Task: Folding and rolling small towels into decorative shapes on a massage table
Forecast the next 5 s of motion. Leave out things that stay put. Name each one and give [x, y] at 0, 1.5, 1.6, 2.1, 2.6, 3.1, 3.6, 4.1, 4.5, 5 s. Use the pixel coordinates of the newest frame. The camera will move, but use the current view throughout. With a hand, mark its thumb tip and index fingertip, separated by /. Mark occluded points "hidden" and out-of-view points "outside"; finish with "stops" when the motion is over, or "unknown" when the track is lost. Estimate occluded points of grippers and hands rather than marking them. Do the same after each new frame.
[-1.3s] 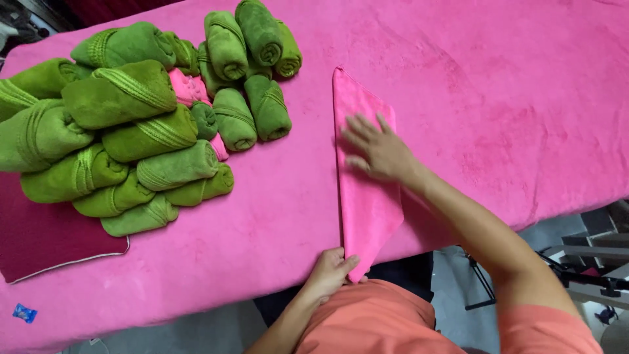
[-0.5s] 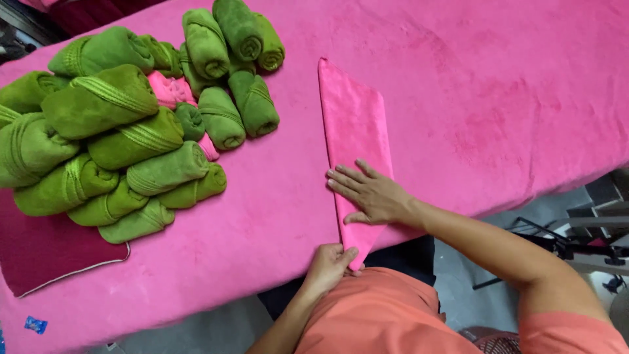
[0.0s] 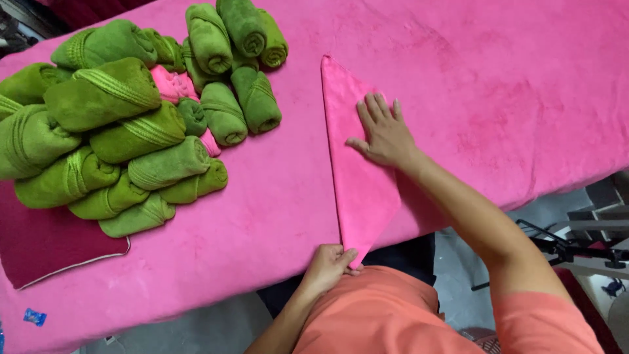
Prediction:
small pink towel: [362, 162] [360, 141] [361, 141] [360, 142] [359, 140] stops
left hand: [355, 251]/[359, 261] [339, 188]/[336, 179] [340, 193]/[345, 181] [343, 190]/[342, 185] [343, 180]/[338, 181] [347, 186]/[354, 172] [349, 185]/[345, 157] [349, 175]/[341, 170] [352, 188]/[350, 171] [356, 206]/[352, 162]
right hand: [347, 142]/[356, 102] [379, 204]/[390, 195] [377, 202]/[387, 194] [386, 196]/[391, 204] [379, 193]/[391, 202] [353, 213]/[351, 189] [387, 210]/[393, 192] [374, 200]/[383, 201] [372, 193]/[368, 186] [346, 220]/[354, 183]

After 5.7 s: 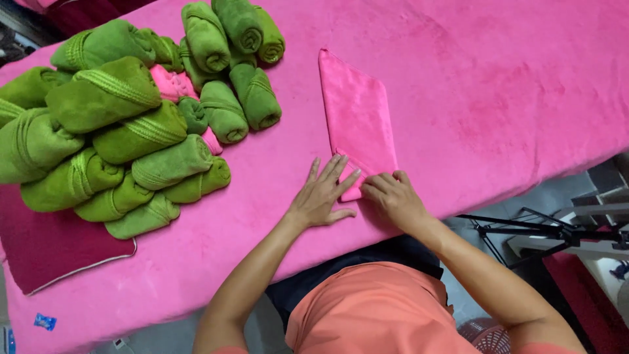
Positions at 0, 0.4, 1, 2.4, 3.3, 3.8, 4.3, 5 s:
small pink towel: [359, 133] [358, 128] [357, 123] [354, 111] [348, 98] [342, 88] [340, 86] [357, 163]
left hand: [355, 216]/[358, 170] [353, 197]/[354, 169] [343, 174]/[347, 159] [338, 143]/[338, 138] [336, 118]/[328, 119] [332, 93]/[322, 110] [325, 88]/[322, 110] [353, 155]/[339, 155]
right hand: [366, 194]/[360, 188] [352, 200]/[352, 180] [354, 180]/[355, 175] [344, 158]/[345, 143] [345, 121]/[343, 109] [341, 104]/[342, 93] [351, 106]/[340, 84] [363, 187]/[360, 156]

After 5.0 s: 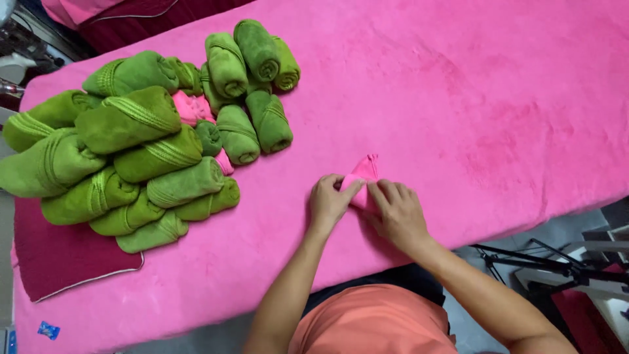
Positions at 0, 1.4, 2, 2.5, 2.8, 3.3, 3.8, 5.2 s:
small pink towel: [365, 190] [343, 207] [346, 213] [343, 210] [340, 210] [341, 210] [345, 211] [314, 215]
left hand: [361, 182]/[348, 181] [338, 220]/[333, 201] [346, 239]/[339, 228] [343, 225]/[335, 230] [346, 231]/[336, 230] [344, 232]/[337, 218] [355, 241]/[336, 229] [331, 220]/[317, 187]
right hand: [369, 214]/[368, 183] [361, 234]/[352, 210] [356, 226]/[348, 226] [344, 232]/[345, 220] [342, 229]/[344, 221] [346, 234]/[346, 217] [352, 229]/[348, 221] [300, 178]/[308, 181]

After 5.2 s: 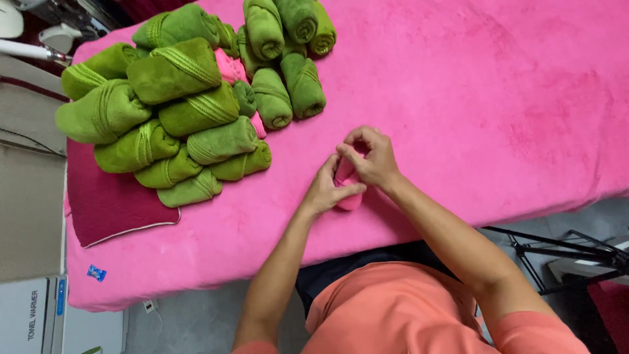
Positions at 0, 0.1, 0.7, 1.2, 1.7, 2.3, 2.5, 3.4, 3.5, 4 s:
small pink towel: [349, 182] [352, 173] [372, 165] [372, 160] [373, 155] [368, 169] [368, 171] [373, 165] [376, 164] [377, 183]
left hand: [366, 189]/[352, 156] [356, 180]/[343, 155] [382, 195]/[363, 147] [387, 189]/[365, 152] [380, 179]/[366, 155] [372, 185]/[353, 160] [376, 185]/[351, 160] [344, 153]/[348, 142] [367, 172]/[356, 144] [386, 191]/[376, 168]
right hand: [338, 144]/[345, 146] [340, 155]/[353, 129] [371, 166]/[371, 143] [377, 137]/[373, 139] [366, 140]/[375, 134] [355, 169]/[373, 145] [359, 177]/[371, 162] [406, 125]/[395, 121] [405, 135]/[394, 122] [374, 158]/[375, 148]

